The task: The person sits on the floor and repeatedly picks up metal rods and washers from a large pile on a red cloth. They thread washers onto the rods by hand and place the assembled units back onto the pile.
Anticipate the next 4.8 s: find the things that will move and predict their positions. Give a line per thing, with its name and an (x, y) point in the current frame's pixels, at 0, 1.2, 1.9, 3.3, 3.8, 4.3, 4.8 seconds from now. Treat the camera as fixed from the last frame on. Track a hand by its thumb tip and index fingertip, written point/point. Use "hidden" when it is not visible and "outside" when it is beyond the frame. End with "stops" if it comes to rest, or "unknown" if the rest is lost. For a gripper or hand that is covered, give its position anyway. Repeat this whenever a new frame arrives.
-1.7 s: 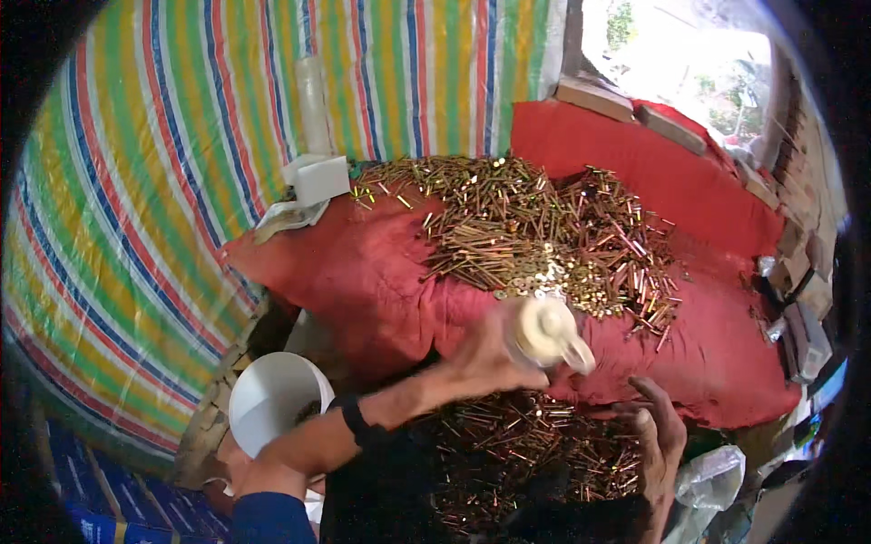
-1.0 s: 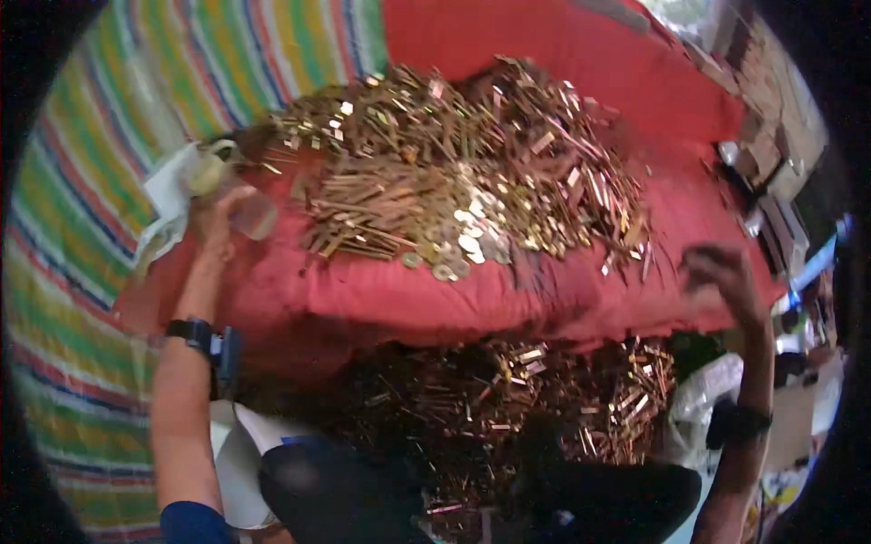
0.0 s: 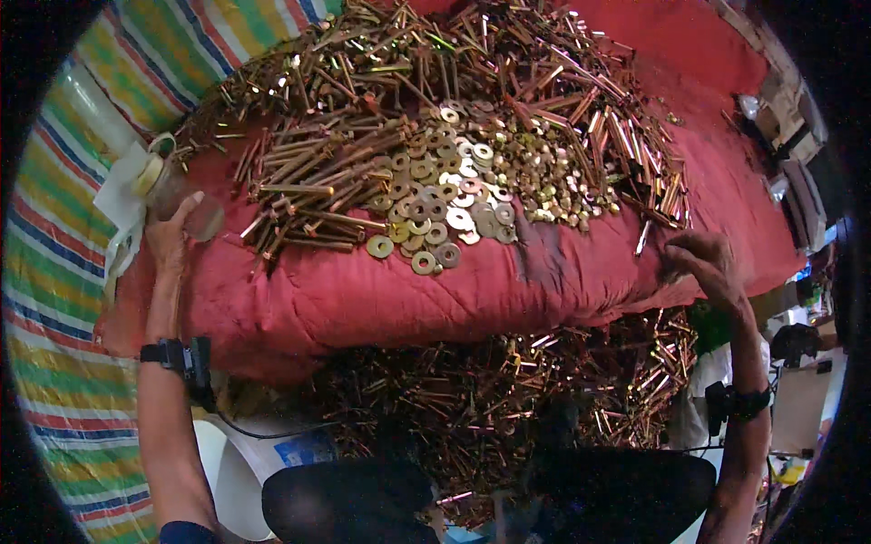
left hand: (189, 189)/(179, 195) (180, 260)/(174, 271) (215, 283)/(210, 284) (228, 267)/(225, 267) (229, 265)/(228, 264) (265, 250)/(262, 229) (334, 207)/(335, 185)
right hand: (672, 251)/(666, 249) (685, 261)/(680, 248) (657, 290)/(647, 269) unknown

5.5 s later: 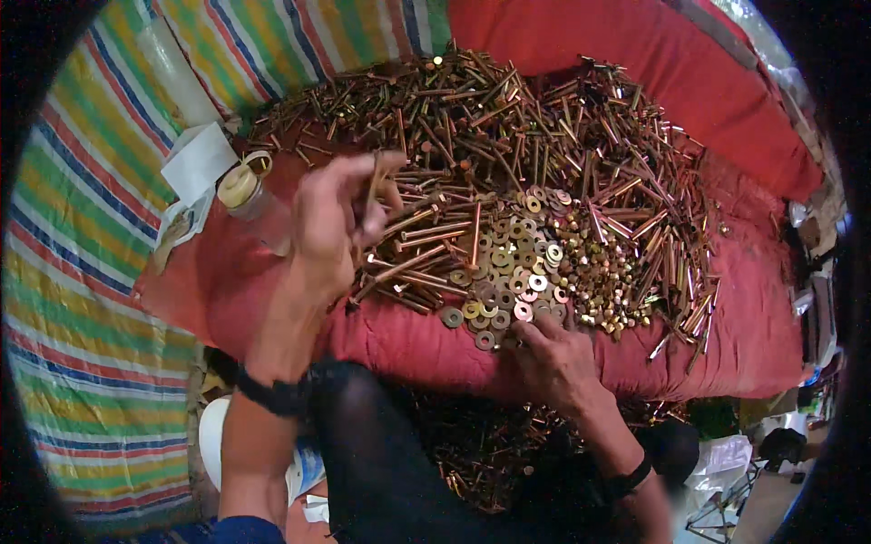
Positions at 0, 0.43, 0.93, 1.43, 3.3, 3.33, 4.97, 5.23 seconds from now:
long brass-colored bolt: (370, 204) (479, 339) (545, 348) (568, 356) (536, 347) (536, 347) (537, 387) (547, 382)
flat metal washer: hidden (532, 330) (557, 346) (579, 353) hidden hidden hidden hidden
copper-colored metal sleeve: hidden (563, 323) (579, 367) (620, 348) (541, 346) (541, 346) (528, 386) (539, 381)
left hand: (378, 164)/(403, 169) (491, 329)/(493, 319) (529, 362)/(546, 345) (569, 360)/(566, 349) (546, 343)/(553, 337) (545, 341)/(552, 336) (557, 378)/(551, 395) (563, 391)/(558, 383)
right hand: (519, 350)/(519, 329) (541, 337)/(545, 336) (556, 363)/(565, 351) (664, 316)/(633, 308) (590, 345)/(594, 321) (588, 344)/(590, 323) (589, 404)/(587, 374) (588, 399)/(588, 372)

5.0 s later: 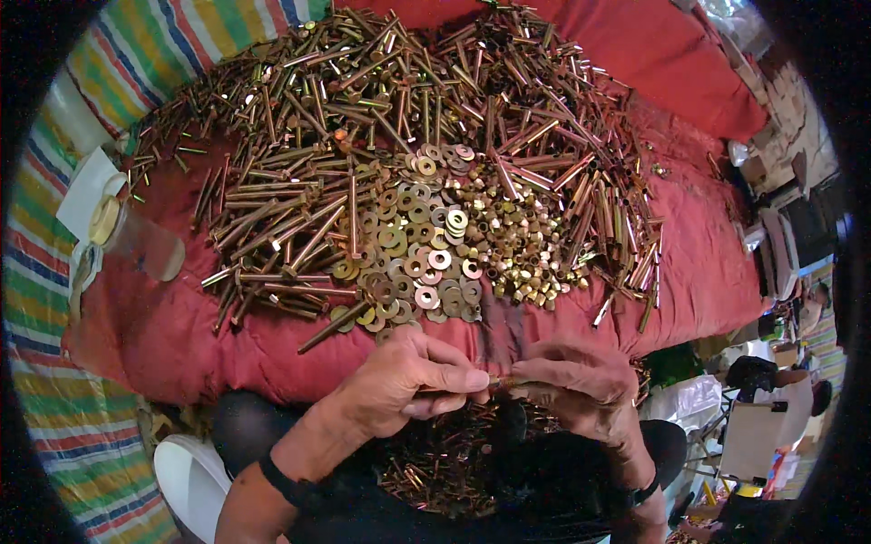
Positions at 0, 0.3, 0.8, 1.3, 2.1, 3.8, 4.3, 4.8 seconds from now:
long brass-colored bolt: (460, 386) (471, 379) (486, 389) (476, 368) (477, 377) hidden hidden hidden
long brass-colored bolt: (332, 328) (332, 328) (332, 328) (332, 328) (332, 328) (339, 291) (410, 304) (444, 321)
copper-colored metal sleeve: (449, 388) (461, 379) (465, 373) (468, 367) (467, 376) hidden hidden hidden
copper-colored metal sleeve: hidden hidden hidden hidden hidden hidden (475, 323) (507, 305)
small brass nut: (510, 382) (527, 375) (529, 381) (525, 362) (529, 374) hidden hidden hidden
left hand: (483, 374)/(480, 392) (492, 388)/(486, 377) (494, 398)/(495, 376) (493, 377)/(490, 368) (495, 386)/(495, 376) (350, 295)/(340, 286) (388, 324)/(392, 302) (422, 336)/(431, 323)
right hand: (528, 395)/(518, 364) (526, 392)/(521, 360) (536, 360)/(524, 383) (530, 384)/(535, 335) (526, 392)/(533, 357) (592, 246)/(585, 230) (480, 327)/(467, 295) (495, 312)/(489, 286)

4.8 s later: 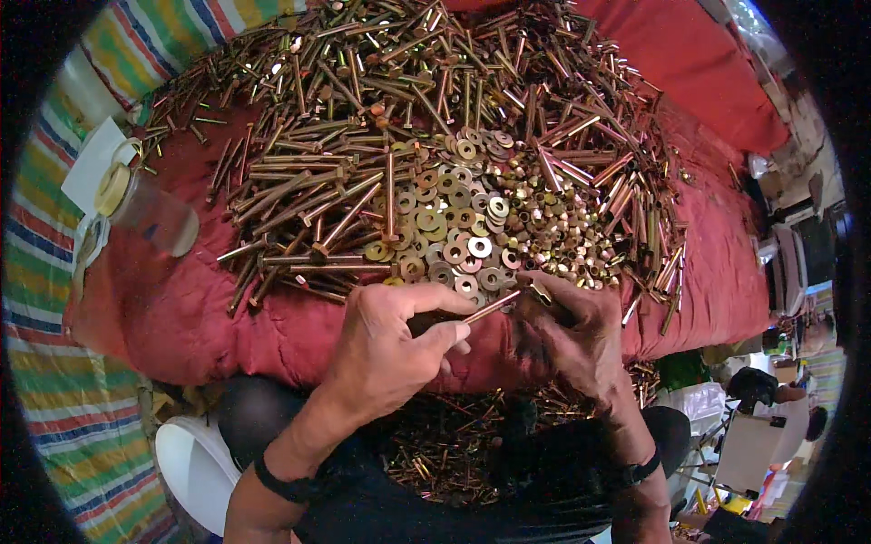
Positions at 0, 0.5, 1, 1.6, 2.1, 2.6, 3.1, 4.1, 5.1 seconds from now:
long brass-colored bolt: (482, 311) (506, 330) (538, 336) (512, 316) (501, 333) (494, 313) (485, 315) (484, 306) (501, 338)
flat metal washer: (524, 290) (534, 320) (531, 339) (509, 316) (489, 336) (470, 355) hidden hidden hidden
copper-colored metal sleeve: (543, 298) (555, 342) (597, 297) (586, 268) (519, 326) (506, 290) (488, 311) (486, 304) (503, 336)
left hand: (459, 326)/(467, 312) (489, 364)/(503, 339) (509, 350)/(513, 341) (481, 326)/(487, 319) (495, 333)/(506, 315) (500, 306)/(507, 284) (488, 332)/(488, 299) (490, 312)/(490, 308) (505, 336)/(506, 343)
right hand: (531, 305)/(526, 277) (536, 351)/(531, 304) (635, 255)/(596, 257) (561, 265)/(579, 227) (555, 304)/(553, 285) (545, 300)/(561, 287) (555, 306)/(559, 287) (560, 305)/(562, 280) (566, 329)/(554, 312)

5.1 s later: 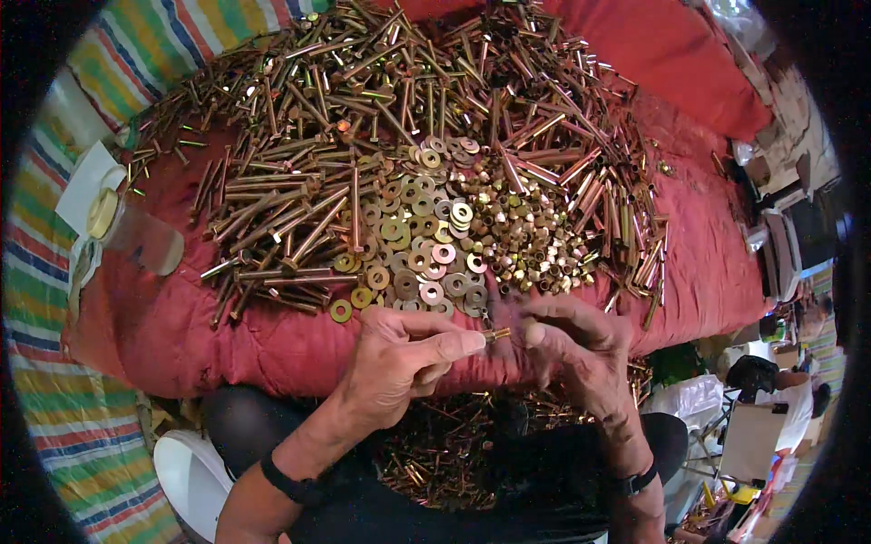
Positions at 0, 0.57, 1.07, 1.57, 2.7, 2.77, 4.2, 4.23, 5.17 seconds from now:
long brass-colored bolt: (467, 341) (466, 370) (477, 368) (475, 364) (477, 372) (480, 373) hidden hidden hidden
long brass-colored bolt: hidden hidden hidden hidden hidden hidden (363, 226) (364, 224) (420, 308)
copper-colored metal sleeve: (470, 340) (457, 371) (467, 368) (471, 364) hidden hidden hidden hidden hidden
copper-colored metal sleeve: hidden hidden hidden hidden hidden hidden (643, 178) (639, 190) (497, 284)
small brass nut: (527, 326) (524, 363) (529, 360) (525, 358) (515, 367) (514, 369) hidden hidden hidden
left hand: (470, 339)/(474, 346) (481, 352)/(479, 381) (493, 374)/(490, 369) (488, 362)/(486, 367) (490, 362)/(486, 379) (491, 364)/(487, 381) (351, 243)/(346, 233) (355, 238)/(350, 229) (419, 282)/(425, 271)
right hand: (533, 330)/(523, 314) (530, 385)/(524, 349) (531, 366)/(530, 355) (529, 369)/(532, 337) (524, 375)/(517, 357) (521, 381)/(515, 364) (636, 214)/(626, 201) (630, 219)/(617, 208) (493, 299)/(502, 285)

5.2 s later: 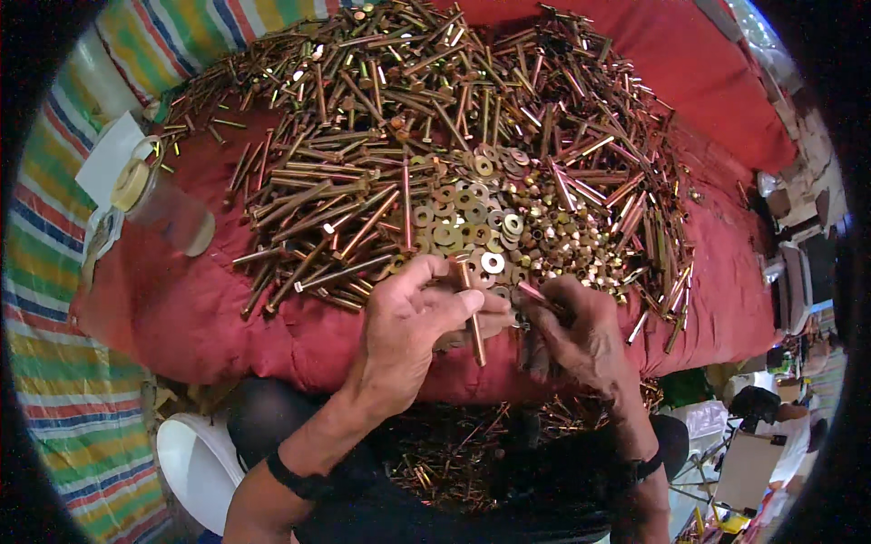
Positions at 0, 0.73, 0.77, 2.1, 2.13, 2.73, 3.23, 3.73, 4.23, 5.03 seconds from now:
long brass-colored bolt: (471, 316) (499, 312) (502, 318) (510, 387) (509, 385) (495, 348) (496, 352) (498, 373) (511, 373) (506, 373)
copper-colored metal sleeve: (538, 296) (552, 305) (553, 305) (513, 388) (512, 385) (496, 348) (496, 352) (491, 374) (503, 373) (501, 373)
small brass nut: hidden hidden hidden hidden hidden hidden (555, 317) (550, 366) (560, 367) (556, 371)
left hand: (474, 290)/(477, 279) (500, 311)/(489, 296) (504, 322)/(491, 311) (519, 337)/(540, 360) (522, 348)/(537, 362) (507, 340)/(508, 343) (512, 349)/(507, 353) (516, 365)/(513, 380) (525, 377)/(522, 370) (522, 373)/(523, 374)
right hand: (533, 312)/(541, 298) (544, 326)/(540, 303) (547, 324)/(542, 301) (556, 340)/(557, 324) (560, 329)/(560, 315) (548, 334)/(544, 308) (558, 334)/(553, 305) (549, 384)/(554, 354) (577, 346)/(569, 371) (556, 377)/(559, 358)

